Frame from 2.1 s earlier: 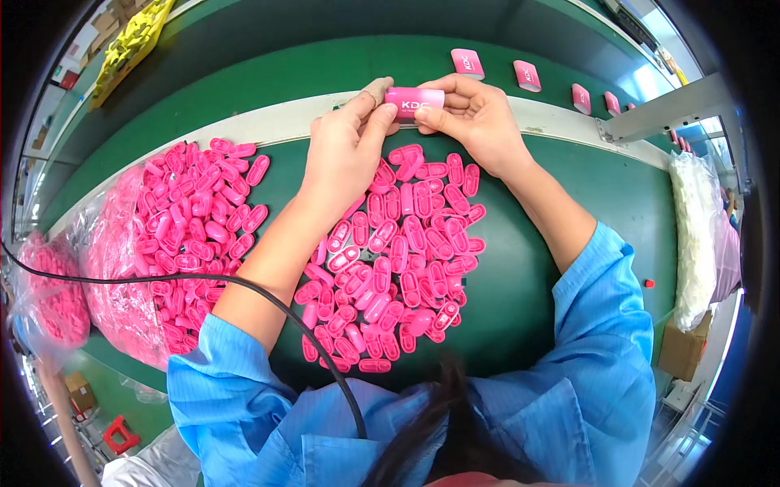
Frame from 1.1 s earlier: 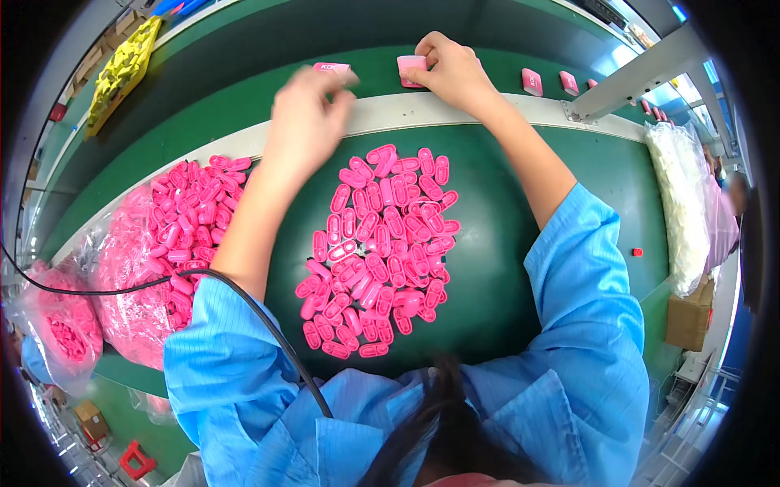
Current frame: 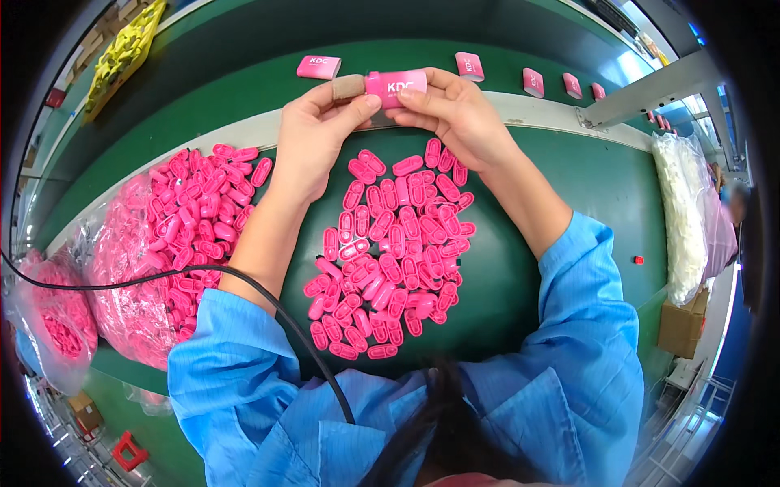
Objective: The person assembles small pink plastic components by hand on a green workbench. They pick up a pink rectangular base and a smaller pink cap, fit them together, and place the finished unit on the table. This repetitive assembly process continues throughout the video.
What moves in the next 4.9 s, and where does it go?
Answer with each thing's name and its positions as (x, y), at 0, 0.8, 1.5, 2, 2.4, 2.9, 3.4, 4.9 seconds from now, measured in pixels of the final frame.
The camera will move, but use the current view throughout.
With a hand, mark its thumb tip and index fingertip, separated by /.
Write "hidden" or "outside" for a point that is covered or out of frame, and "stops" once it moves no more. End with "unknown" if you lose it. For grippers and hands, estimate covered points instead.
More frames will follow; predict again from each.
pink KDC rectangular base: (401, 88) (393, 109) (360, 59) (249, 88) stops
pink KDC rectangular base: (469, 66) (469, 66) (434, 76) (414, 82) (393, 116) (391, 120) (394, 120) (317, 75)
pink KDC rectangular base: (533, 82) (533, 82) (533, 82) (533, 82) (533, 82) (533, 82) (533, 82) (417, 93)
small pink oval cap: (372, 88) (369, 105) hidden hidden hidden hidden hidden hidden
left hand: (371, 99)/(368, 83) (373, 114)/(366, 98) (371, 150)/(347, 137) (374, 122)/(373, 102) (368, 119)/(370, 104) (379, 131)/(367, 110) (372, 126)/(365, 107) (374, 128)/(376, 111)
right hand: (406, 89)/(393, 80) (402, 113)/(398, 96) (364, 55)/(376, 45) (419, 82)/(421, 64) (398, 119)/(394, 100) (401, 126)/(394, 103) (404, 125)/(395, 103) (420, 88)/(423, 69)

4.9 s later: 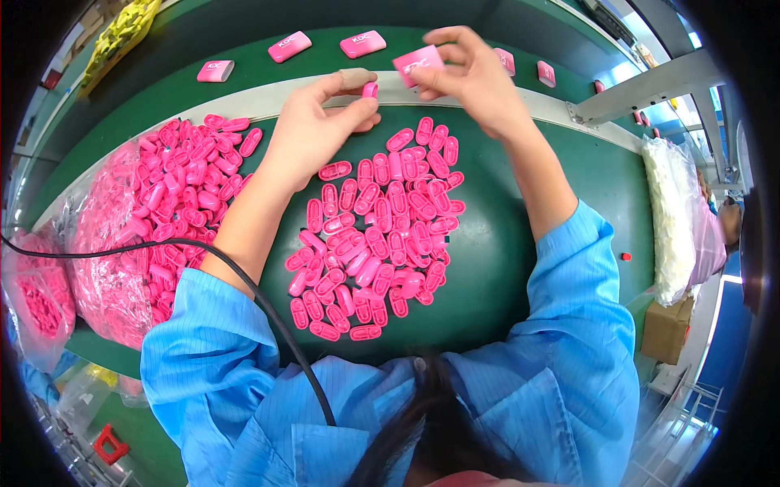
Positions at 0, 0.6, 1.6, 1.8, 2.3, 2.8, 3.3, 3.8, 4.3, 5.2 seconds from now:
pink KDC rectangular base: (418, 66) (381, 95) (406, 36) (280, 45) stops
pink KDC rectangular base: (503, 61) (503, 61) (481, 60) (477, 60) (419, 91) (417, 90) (416, 89) (414, 91) (361, 46) (361, 46)
pink KDC rectangular base: (546, 73) (546, 73) (546, 73) (546, 73) (546, 73) (546, 73) (546, 73) (546, 73) (496, 75) (420, 86)
left hand: (370, 105)/(373, 90) (373, 102)/(366, 74) (403, 138)/(394, 127) (409, 129)/(410, 110) (392, 93)/(388, 76) (396, 96)/(388, 73) (392, 104)/(389, 74) (388, 108)/(390, 71) (414, 135)/(431, 134) (396, 87)/(389, 67)
right hand: (419, 70)/(422, 54) (401, 102)/(395, 79) (423, 31)/(435, 22) (466, 56)/(477, 48) (422, 97)/(415, 81) (425, 96)/(419, 77) (420, 97)/(422, 76) (414, 96)/(416, 76) (444, 34)/(457, 23) (427, 87)/(419, 77)

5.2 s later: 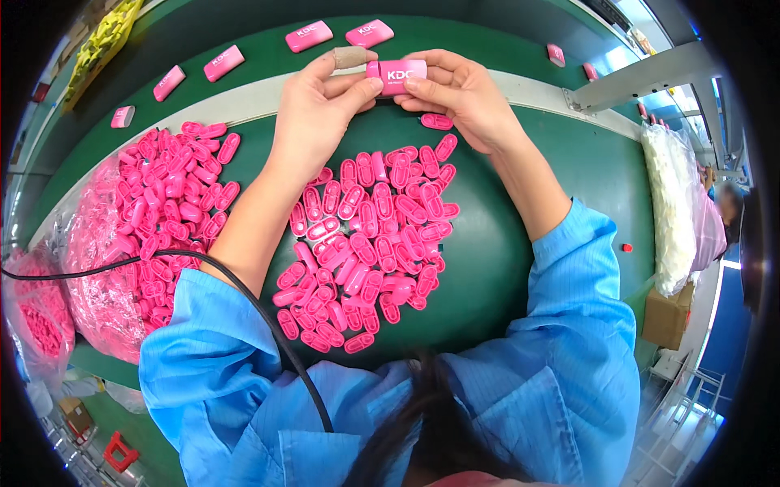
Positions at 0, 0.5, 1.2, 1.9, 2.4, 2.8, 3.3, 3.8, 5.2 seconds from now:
pink KDC rectangular base: (402, 77) (400, 76) (400, 72) (396, 27) stops
pink KDC rectangular base: (556, 54) (556, 54) (556, 54) (556, 54) (556, 54) (556, 54) (556, 54) (509, 33) (434, 67)
small pink oval cap: hidden hidden hidden hidden (435, 113) (427, 68) (390, 56) (409, 66) (403, 69)
pile of pink oval caps: (367, 243) (367, 243) (367, 243) (368, 231) (410, 193) (404, 200) stops
left hand: (378, 79)/(371, 57) (381, 85)/(374, 56) (385, 98)/(369, 53) (395, 105)/(407, 91) (439, 120)/(437, 100) (429, 76)/(425, 63) (388, 52)/(392, 40) (407, 65)/(415, 57) (404, 81)/(394, 59)
right hand: (412, 77)/(404, 67) (411, 83)/(407, 58) (406, 78)/(408, 56) (327, 357)/(313, 341) (338, 297)/(317, 279) (461, 82)/(457, 59) (452, 37)/(447, 34) (504, 36)/(502, 28) (431, 78)/(422, 56)

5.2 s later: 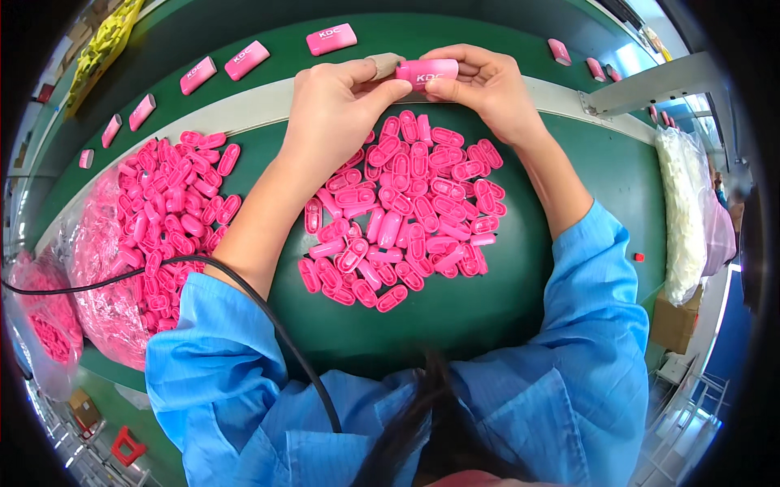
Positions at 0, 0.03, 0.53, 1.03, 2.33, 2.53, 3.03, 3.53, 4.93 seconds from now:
pink KDC rectangular base: (430, 74) (430, 73) (430, 72) (426, 71) (439, 60) (441, 29) (430, 28) stops
pink KDC rectangular base: (558, 51) (558, 51) (558, 51) (558, 51) (558, 51) (558, 51) (521, 46) (436, 71) (433, 69)
small pink oval cap: hidden hidden hidden hidden hidden hidden (431, 113) (411, 72) hidden
left hand: (403, 85)/(393, 63) (405, 85)/(394, 63) (405, 81)/(397, 61) (407, 82)/(390, 55) (404, 95)/(397, 50) (399, 91)/(393, 72) (426, 112)/(423, 98) (409, 75)/(408, 52) (407, 91)/(405, 53)
right hand: (431, 82)/(421, 59) (431, 82)/(422, 60) (431, 79)/(421, 59) (431, 80)/(424, 55) (429, 67)/(427, 51) (433, 32)/(435, 26) (509, 40)/(521, 41) (443, 75)/(435, 60) (431, 82)/(438, 62)

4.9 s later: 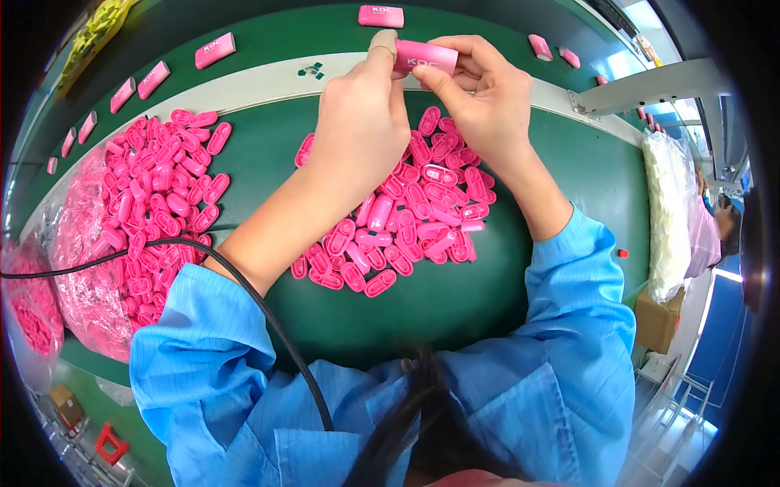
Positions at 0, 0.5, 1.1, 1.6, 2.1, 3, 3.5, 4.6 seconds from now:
pink KDC rectangular base: (425, 58) (414, 23) stops
pink KDC rectangular base: (540, 46) (540, 46) (413, 51) (401, 60) (399, 59) (420, 18) stops
pink KDC rectangular base: (569, 56) (569, 56) (569, 56) (569, 56) (569, 56) (520, 33) (409, 47) (395, 69)
small pink oval cap: hidden (423, 118) (375, 60) (377, 58) hidden hidden hidden hidden
left hand: (397, 80)/(398, 41) (422, 128)/(409, 111) (380, 64)/(379, 42) (379, 71)/(370, 45) (373, 71)/(374, 39) (382, 86)/(378, 70) (382, 89)/(384, 69) (377, 77)/(367, 51)
right hand: (422, 72)/(432, 52) (460, 15)/(473, 4) (418, 55)/(409, 46) (411, 65)/(404, 49) (400, 73)/(402, 51) (521, 24)/(534, 19) (418, 53)/(415, 32) (406, 75)/(395, 58)

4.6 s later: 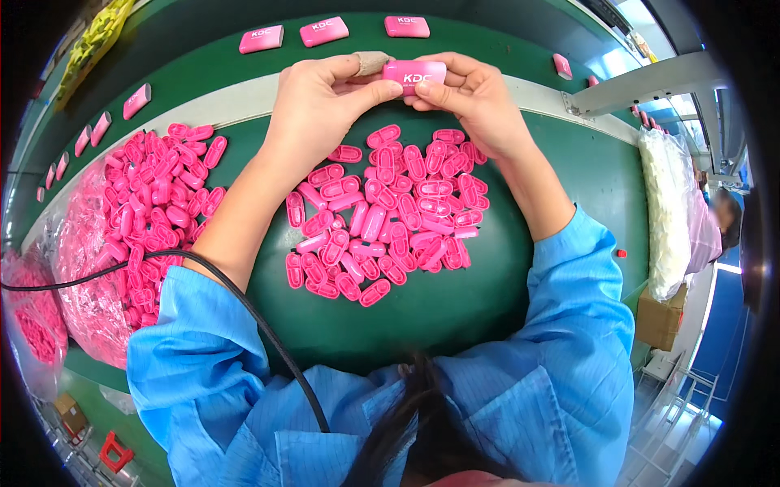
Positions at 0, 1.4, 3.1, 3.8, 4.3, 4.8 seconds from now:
pink KDC rectangular base: (416, 78) (397, 27) stops
pink KDC rectangular base: (562, 66) hidden (422, 80) (451, 34) (435, 31) (435, 31)
pink KDC rectangular base: (592, 82) (592, 82) (592, 82) (592, 82) (557, 65) (520, 51)
small pink oval cap: hidden (353, 85) (388, 74) hidden hidden hidden
small pink oval cap: hidden hidden hidden (394, 135) (393, 102) (423, 100)
left hand: (391, 86)/(379, 59) (355, 94)/(351, 72) (398, 89)/(389, 64) (380, 129)/(373, 115) (388, 114)/(386, 90) (422, 116)/(420, 93)
right hand: (421, 85)/(408, 66) (520, 30)/(532, 21) (417, 87)/(411, 66) (470, 39)/(482, 20) (547, 53)/(555, 57) (512, 45)/(508, 26)

